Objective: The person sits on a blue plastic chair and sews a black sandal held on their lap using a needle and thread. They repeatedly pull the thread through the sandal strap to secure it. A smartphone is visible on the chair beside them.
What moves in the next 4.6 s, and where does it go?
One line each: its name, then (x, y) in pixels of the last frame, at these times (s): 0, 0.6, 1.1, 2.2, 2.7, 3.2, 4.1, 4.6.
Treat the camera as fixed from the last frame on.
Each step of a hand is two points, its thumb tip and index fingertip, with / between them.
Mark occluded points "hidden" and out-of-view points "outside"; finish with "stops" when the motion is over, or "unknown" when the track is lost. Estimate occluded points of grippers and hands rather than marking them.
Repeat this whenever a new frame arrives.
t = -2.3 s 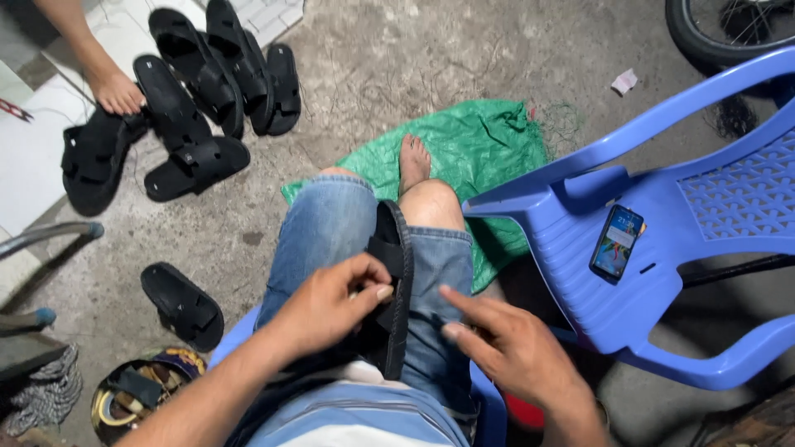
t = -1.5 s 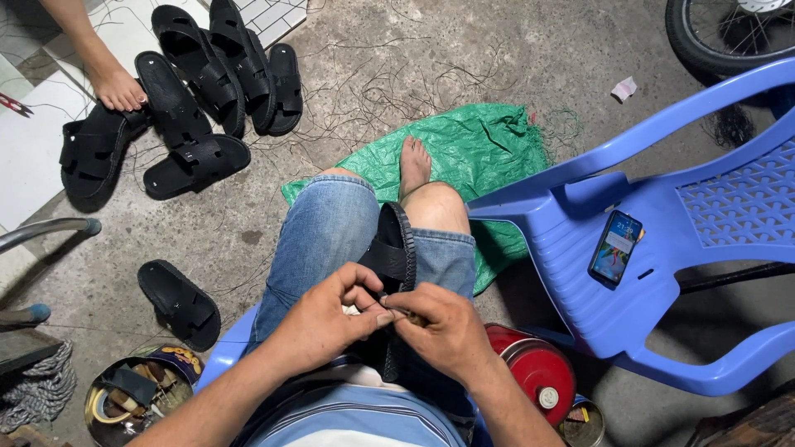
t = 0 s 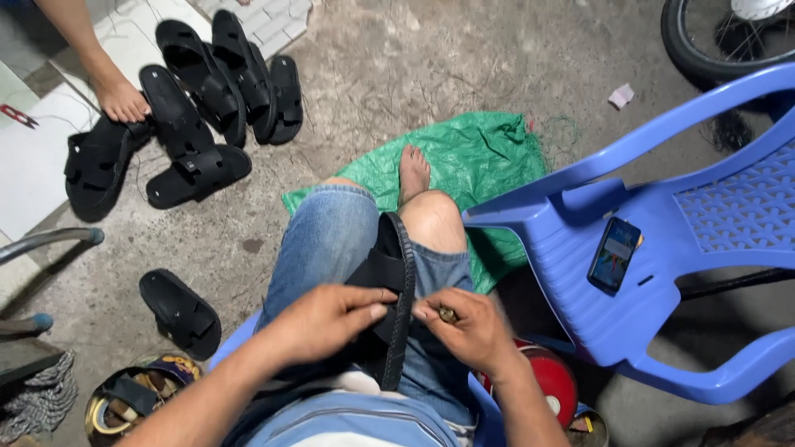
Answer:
sewing awl with brass collar: (446, 314) (439, 312) (434, 310) (423, 305) (422, 304) (425, 315) (451, 325) (421, 332)
black sewing thread: (410, 304) (297, 286) hidden hidden hidden hidden (388, 307) (388, 323)
left hand: (383, 309)/(394, 293) (38, 247)/(16, 236) (398, 318)/(388, 301) (377, 325)/(369, 323) (386, 297)/(381, 285) (382, 318)/(398, 303) (365, 329)/(373, 294) (385, 330)/(384, 295)
right hand: (418, 309)/(423, 310) (466, 313)/(450, 283) (441, 319)/(413, 295) (436, 329)/(412, 296) (424, 324)/(411, 295) (423, 324)/(415, 299) (431, 322)/(432, 333) (399, 329)/(397, 315)

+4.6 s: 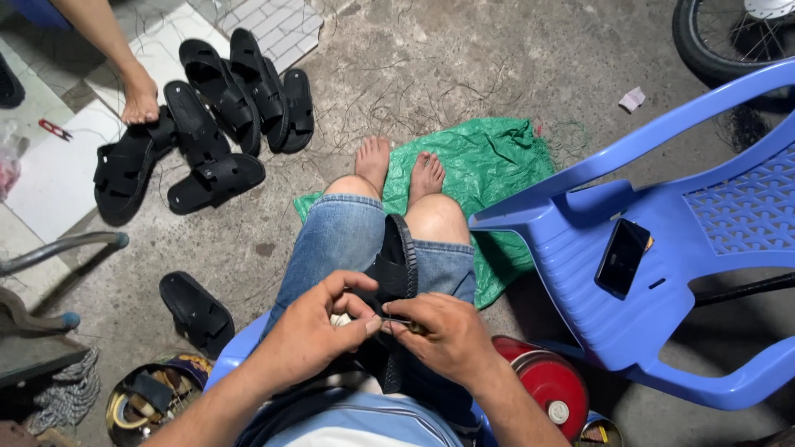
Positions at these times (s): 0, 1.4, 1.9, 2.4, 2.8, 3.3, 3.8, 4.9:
sewing awl with brass collar: (411, 327) (449, 321) (446, 332) (438, 318) (432, 315) (426, 310) (417, 308) (418, 313)
black sewing thread: (383, 320) (407, 308) (361, 293) (316, 277) (304, 282) (286, 288) stops
left hand: (375, 324)/(377, 291) (386, 317)/(389, 296) (396, 334)/(404, 306) (203, 269)/(192, 247) (397, 322)/(386, 307) (401, 317)/(403, 309) (372, 321)/(371, 315) (393, 309)/(390, 297)
right hand: (390, 324)/(389, 310) (417, 317)/(416, 314) (412, 330)/(420, 337) (441, 329)/(419, 301) (440, 327)/(414, 302) (430, 326)/(415, 298) (416, 320)/(412, 295) (416, 321)/(410, 296)

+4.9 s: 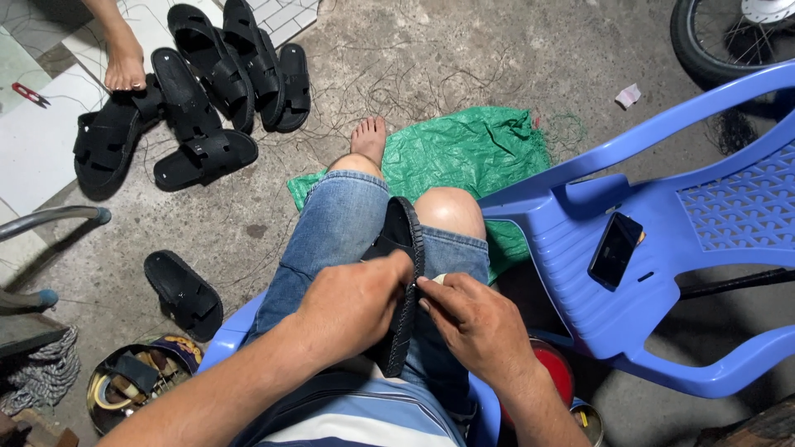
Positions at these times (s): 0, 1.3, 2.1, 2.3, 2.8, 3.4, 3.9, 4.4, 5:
sewing awl with brass collar: (427, 296) hidden (459, 292) (457, 296) (449, 297) (486, 269) (437, 293) (429, 292) (419, 298)
black sewing thread: (292, 268) hidden (358, 295) (364, 294) (411, 279) (306, 265) hidden hidden hidden
left hand: (401, 290)/(399, 279) (378, 286)/(376, 279) (351, 362)/(360, 375) (380, 318)/(393, 293) (389, 280)/(397, 267) (146, 225)/(158, 223) (402, 308)/(383, 286) (409, 298)/(410, 296) (404, 305)/(402, 297)
right hand: (425, 303)/(420, 278) (465, 261)/(462, 264) (435, 284)/(435, 281) (431, 291)/(431, 286) (421, 285)/(425, 292) (486, 282)/(469, 250) (445, 306)/(421, 280) (443, 304)/(423, 278) (426, 301)/(417, 282)

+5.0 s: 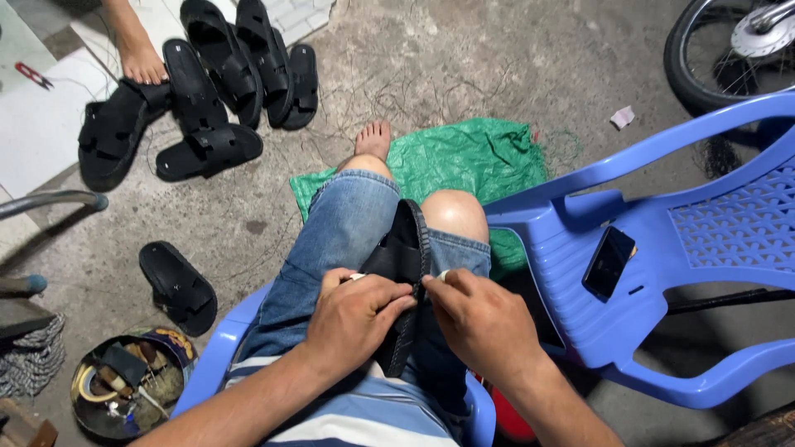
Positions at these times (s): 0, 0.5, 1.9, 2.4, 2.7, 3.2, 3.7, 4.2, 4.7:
sewing awl with brass collar: (429, 292) (438, 289) (440, 286) (437, 287) (514, 300) (484, 299) (484, 268) (464, 293) (465, 294)
black sewing thread: hidden hidden hidden hidden (453, 278) (485, 282) (436, 285) (388, 288) (425, 283)
left hand: (413, 299)/(411, 291) (418, 297)/(405, 294) (397, 286)/(394, 264) (410, 292)/(418, 282) (418, 280)/(412, 269) (408, 297)/(406, 278) (389, 276)/(380, 275) (368, 305)/(354, 312) (410, 316)/(393, 283)
right hand: (435, 295)/(427, 276) (449, 303)/(434, 277) (446, 292)/(434, 281) (443, 299)/(429, 279) (507, 319)/(484, 276) (451, 297)/(449, 301) (460, 260)/(463, 261) (453, 284)/(454, 258) (439, 288)/(433, 280)

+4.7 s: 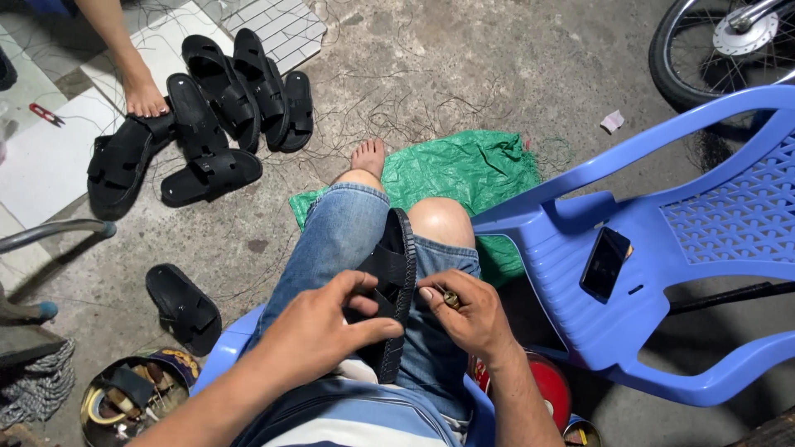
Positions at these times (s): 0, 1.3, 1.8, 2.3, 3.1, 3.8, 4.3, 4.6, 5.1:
sewing awl with brass collar: (450, 298) (469, 299) (437, 291) (428, 291) (428, 291) (426, 291) (427, 287) (425, 287) (421, 284)
black sewing thread: (410, 289) (327, 285) hidden hidden hidden hidden (288, 304) hidden hidden
left hand: (395, 321)/(380, 291) (283, 262)/(282, 252) (411, 265)/(404, 261) (420, 265)/(416, 262) (405, 305)/(413, 299) (395, 309)/(404, 307) (388, 297)/(379, 274) (392, 297)/(390, 276) (389, 301)/(382, 280)
right hand: (424, 294)/(419, 287) (473, 308)/(450, 277) (449, 301)/(421, 278) (425, 300)/(424, 282) (437, 301)/(418, 280) (434, 298)/(416, 282) (434, 292)/(417, 284) (433, 295)/(417, 288) (429, 290)/(424, 287)

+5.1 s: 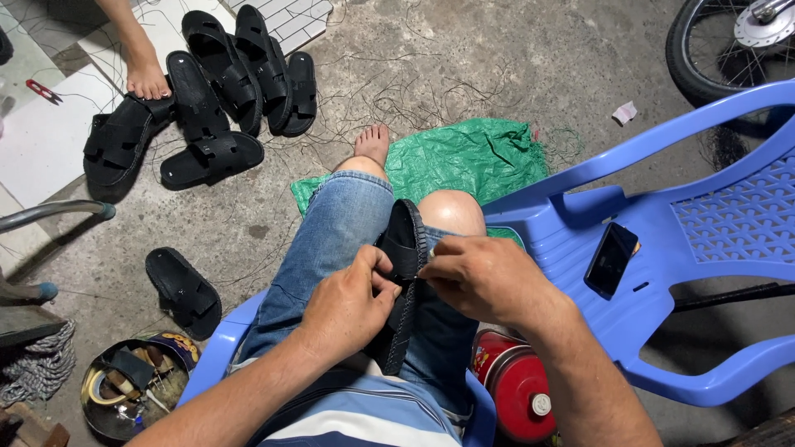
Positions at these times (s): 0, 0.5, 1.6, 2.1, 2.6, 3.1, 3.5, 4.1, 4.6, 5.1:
sewing awl with brass collar: (426, 278) (427, 285) (497, 292) (490, 293) (460, 287) (460, 302) (511, 350) (442, 288) (440, 287) (433, 282)
black sewing thread: hidden hidden hidden (383, 288) (365, 279) (413, 285) hidden hidden hidden hidden
left hand: (392, 294)/(386, 272) (395, 287)/(412, 261) (400, 310)/(406, 300) (372, 303)/(363, 294) (372, 309)/(392, 282) (390, 293)/(396, 281) (242, 259)/(237, 272) (398, 295)/(399, 282) (409, 294)/(405, 287) (414, 291)/(415, 288)
right hand: (434, 284)/(429, 281) (449, 304)/(424, 270) (486, 292)/(491, 302) (480, 296)/(480, 260) (433, 280)/(429, 275) (429, 283)/(425, 276) (482, 353)/(475, 320) (451, 301)/(425, 275) (453, 298)/(426, 274) (442, 293)/(425, 269)

